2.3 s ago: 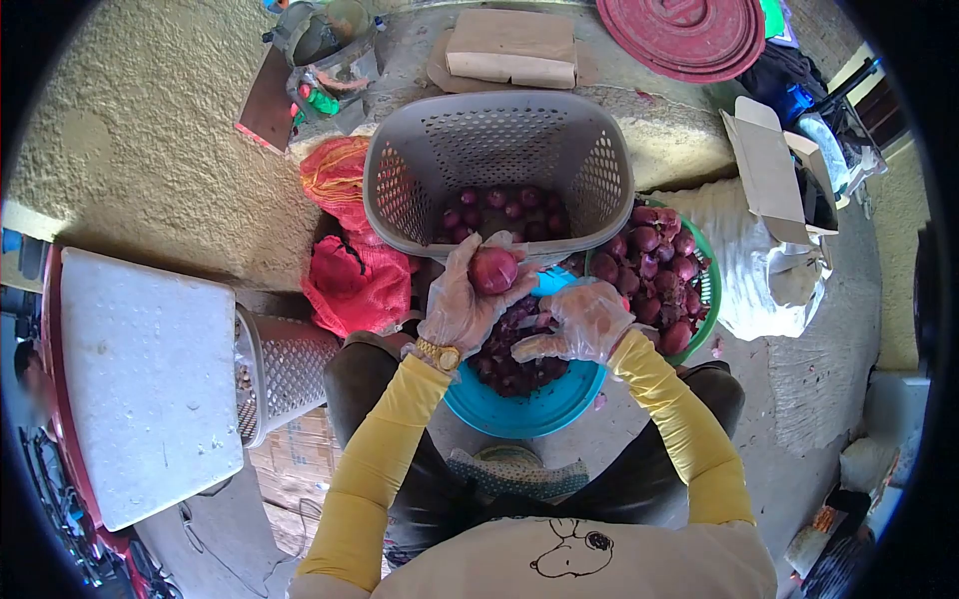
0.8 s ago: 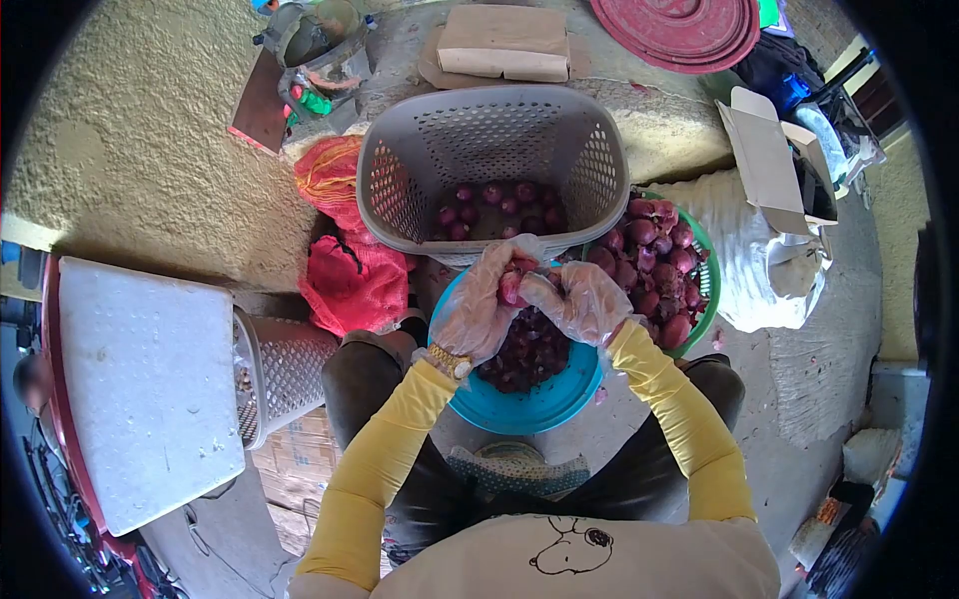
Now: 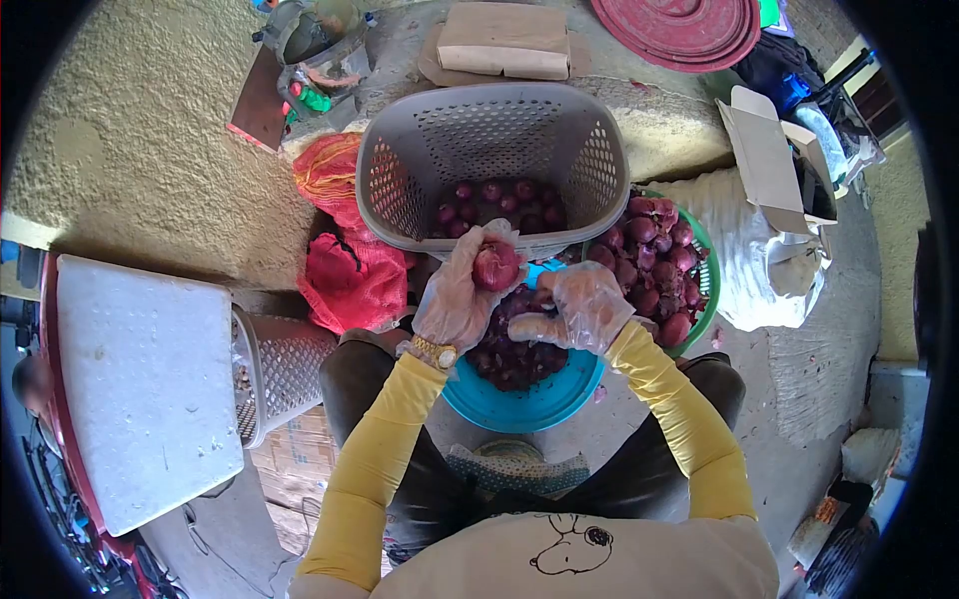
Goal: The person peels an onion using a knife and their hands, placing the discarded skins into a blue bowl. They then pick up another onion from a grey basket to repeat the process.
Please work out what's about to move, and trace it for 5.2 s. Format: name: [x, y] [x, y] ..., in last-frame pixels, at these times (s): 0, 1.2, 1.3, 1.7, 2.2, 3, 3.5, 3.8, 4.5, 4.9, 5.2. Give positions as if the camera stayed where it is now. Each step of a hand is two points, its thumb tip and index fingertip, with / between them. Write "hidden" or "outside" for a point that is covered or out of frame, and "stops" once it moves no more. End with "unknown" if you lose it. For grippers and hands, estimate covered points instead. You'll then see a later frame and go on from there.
red onion: [496, 267] [500, 271] [498, 271] [492, 266] [499, 275] [510, 285] stops
small knife with pink handle: [545, 299] [537, 312] [540, 312] [541, 309] [543, 305] [541, 288] [541, 297] [542, 282] [541, 290] [541, 282] [539, 280]
left hand: [466, 229]/[499, 230] [479, 235]/[509, 239] [475, 232]/[506, 237] [467, 229]/[498, 233] [477, 235]/[506, 243] [501, 253]/[519, 266] [487, 241]/[515, 257] stops
right hand: [514, 334]/[542, 293] [517, 340]/[544, 311] [516, 344]/[538, 303] [522, 323]/[545, 309] [514, 349]/[548, 309] [514, 325]/[548, 286] [514, 334]/[538, 297] [519, 319]/[551, 278] [517, 311]/[535, 291] stops

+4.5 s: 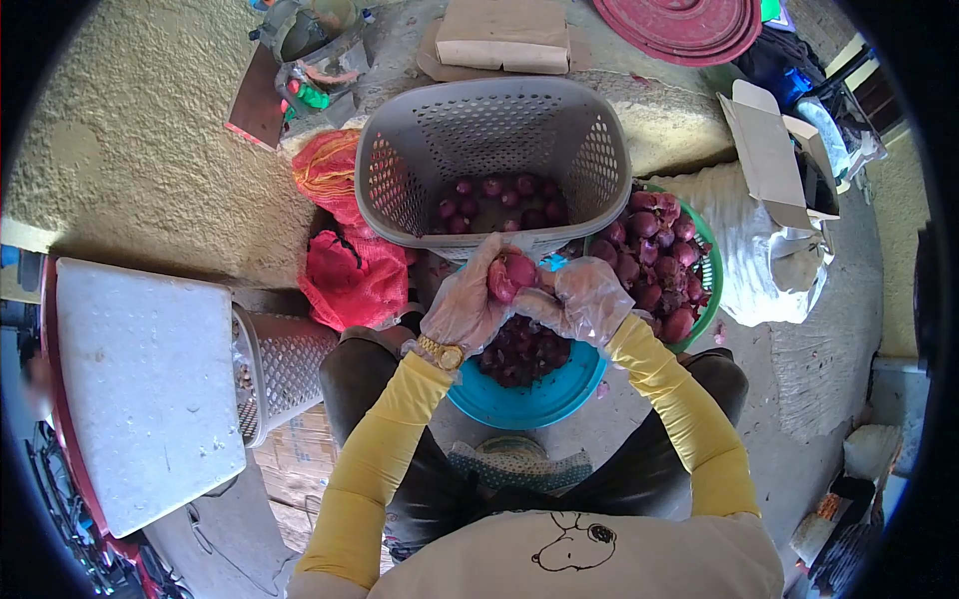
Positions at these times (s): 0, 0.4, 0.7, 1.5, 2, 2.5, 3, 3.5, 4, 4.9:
left hand: [487, 238]/[514, 251] [485, 235]/[516, 252] [482, 238]/[513, 252] [480, 236]/[516, 245] [495, 237]/[518, 234] [516, 263]/[522, 234] [493, 240]/[523, 239] [492, 243]/[519, 243] [486, 235]/[516, 241] [495, 243]/[521, 257]
right hand: [518, 307]/[537, 287] [518, 309]/[550, 273] [517, 302]/[548, 272] [516, 300]/[539, 271] [522, 303]/[552, 270] [523, 295]/[555, 269] [531, 281]/[545, 279] [521, 307]/[541, 296] [518, 319]/[551, 285] [520, 310]/[553, 290]

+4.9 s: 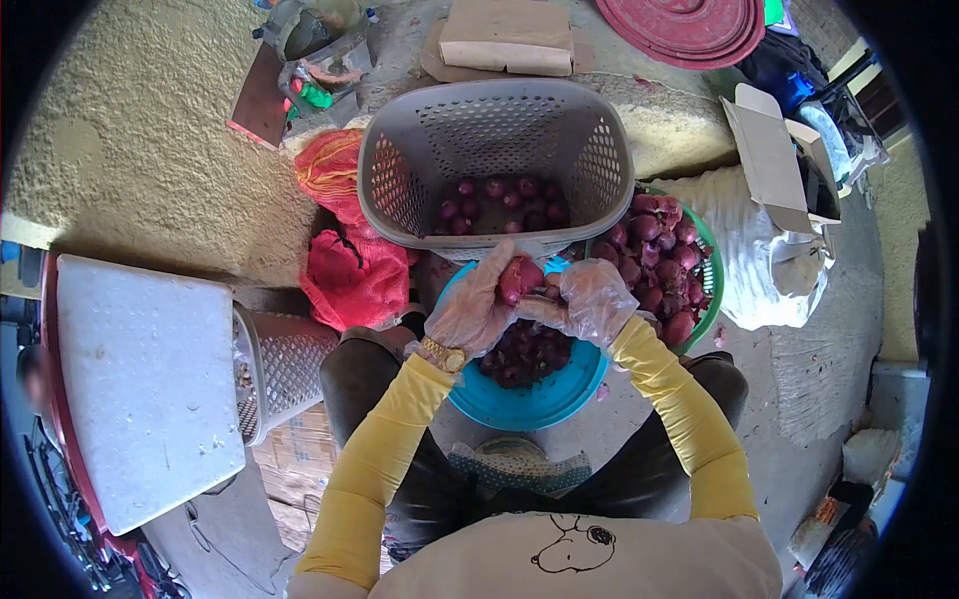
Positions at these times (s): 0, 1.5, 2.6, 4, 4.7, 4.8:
red onion: [520, 280] [488, 262] [519, 278] stops
small knife with pink handle: [545, 292] [537, 312] [546, 273] [547, 284] [546, 273] [546, 272]
left hand: [498, 245]/[524, 259] [457, 228]/[491, 232] [505, 254]/[527, 245] [501, 247]/[522, 238] [512, 259]/[515, 234] [515, 258]/[521, 239]
right hand: [522, 312]/[555, 293] [515, 351]/[551, 325] [519, 309]/[550, 268] [523, 304]/[544, 290] [520, 323]/[561, 277] [521, 318]/[562, 268]

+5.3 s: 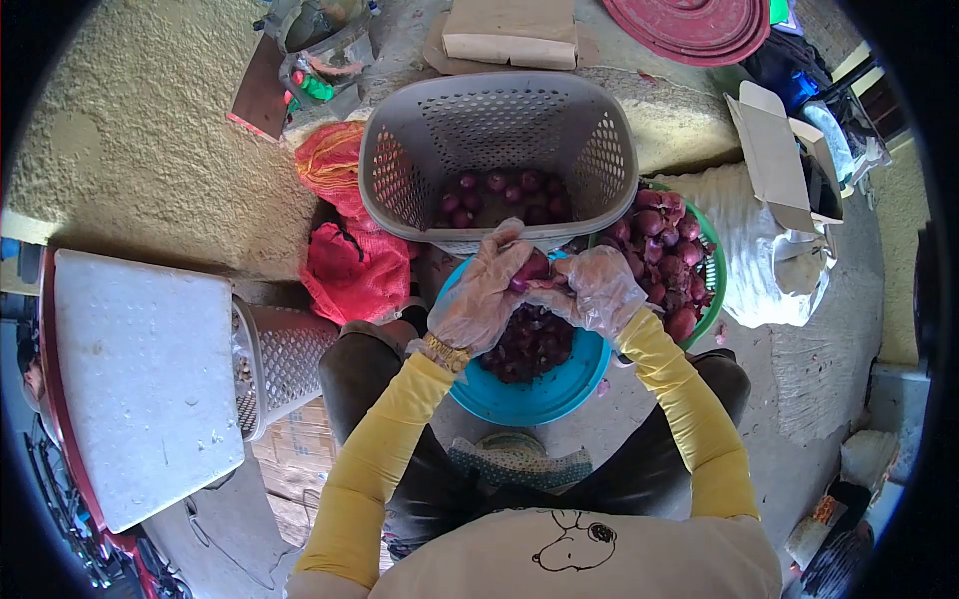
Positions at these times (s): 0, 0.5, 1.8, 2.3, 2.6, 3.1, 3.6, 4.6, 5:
red onion: [529, 270] [513, 260] [512, 267] [521, 277] [520, 278] [508, 264] [510, 267] [524, 273] [522, 273]
small knife with pink handle: [551, 280] [539, 305] [549, 282] [549, 276] [547, 283] [541, 305] [542, 297] [549, 285] [551, 271]
left hand: [510, 246]/[522, 231] [518, 259]/[513, 229] [490, 239]/[515, 244] [529, 301]/[535, 235] [529, 295]/[535, 238] [510, 278]/[499, 219] [512, 277]/[511, 235] [532, 294]/[532, 241] [526, 288]/[529, 249]
right hand: [531, 299]/[561, 280] [519, 338]/[540, 309] [523, 329]/[557, 282] [525, 321]/[552, 273] [524, 313]/[553, 280] [518, 353]/[547, 314] [525, 334]/[550, 301] [523, 316]/[559, 287] [530, 307]/[561, 263]

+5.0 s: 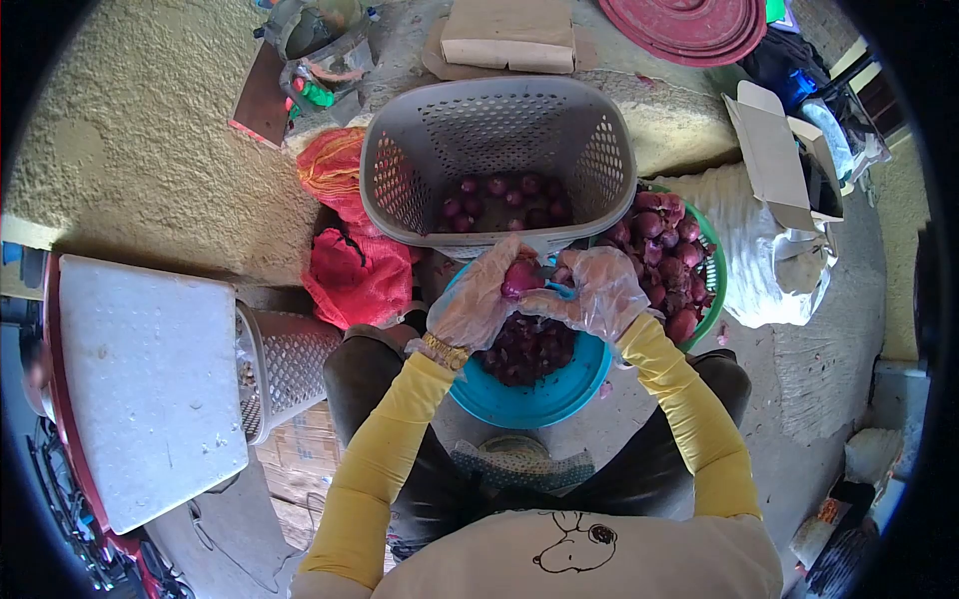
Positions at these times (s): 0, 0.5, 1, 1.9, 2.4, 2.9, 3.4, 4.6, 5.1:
small knife with pink handle: [550, 274] [553, 274] [546, 294] [556, 262] [555, 272] [542, 296] [556, 266] [543, 305] [556, 274]
left hand: [526, 291]/[528, 253] [527, 269]/[524, 244] [520, 277]/[516, 230] [526, 272]/[530, 243] [513, 249]/[529, 245] [518, 282]/[516, 223] [531, 300]/[529, 238] [505, 250]/[529, 254] [539, 314]/[521, 228]
right hand: [529, 310]/[560, 266] [532, 291]/[561, 283] [521, 330]/[554, 288] [532, 299]/[564, 264] [529, 292]/[558, 279] [520, 328]/[549, 301] [526, 307]/[565, 269] [523, 334]/[560, 304] [527, 317]/[568, 278]

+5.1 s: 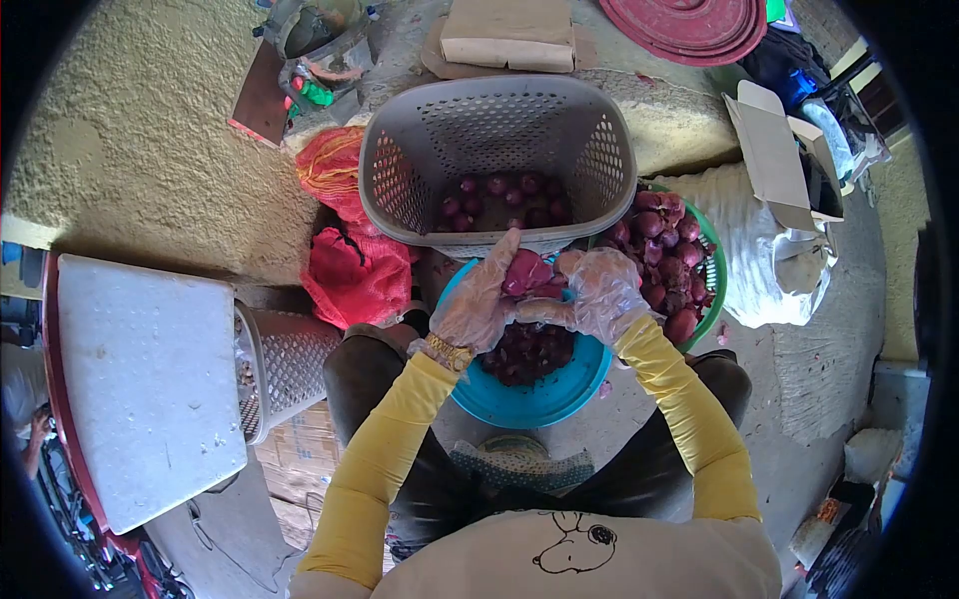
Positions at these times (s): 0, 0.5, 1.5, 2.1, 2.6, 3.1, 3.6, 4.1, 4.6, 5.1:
red onion: [526, 274] [525, 278] [498, 260] [497, 264] [497, 267] [517, 274] [516, 271] [521, 276] [522, 277] [520, 286]
small knife with pink handle: [556, 274] [552, 290] [547, 298] [544, 301] [547, 304] [554, 272] [549, 277] [555, 265] [554, 274] [554, 277]
left hand: [539, 314]/[521, 227] [531, 305]/[513, 235] [471, 227]/[505, 226] [463, 222]/[503, 222] [470, 224]/[507, 229] [493, 229]/[519, 239] [516, 246]/[529, 251] [530, 280]/[532, 250] [525, 285]/[535, 248] [519, 291]/[534, 260]
right hand: [527, 317]/[568, 278] [520, 305]/[544, 285] [526, 338]/[559, 296] [523, 342]/[562, 306] [523, 345]/[569, 310] [522, 313]/[565, 273] [520, 307]/[556, 274] [532, 312]/[569, 262] [529, 314]/[563, 271] [529, 322]/[575, 279]

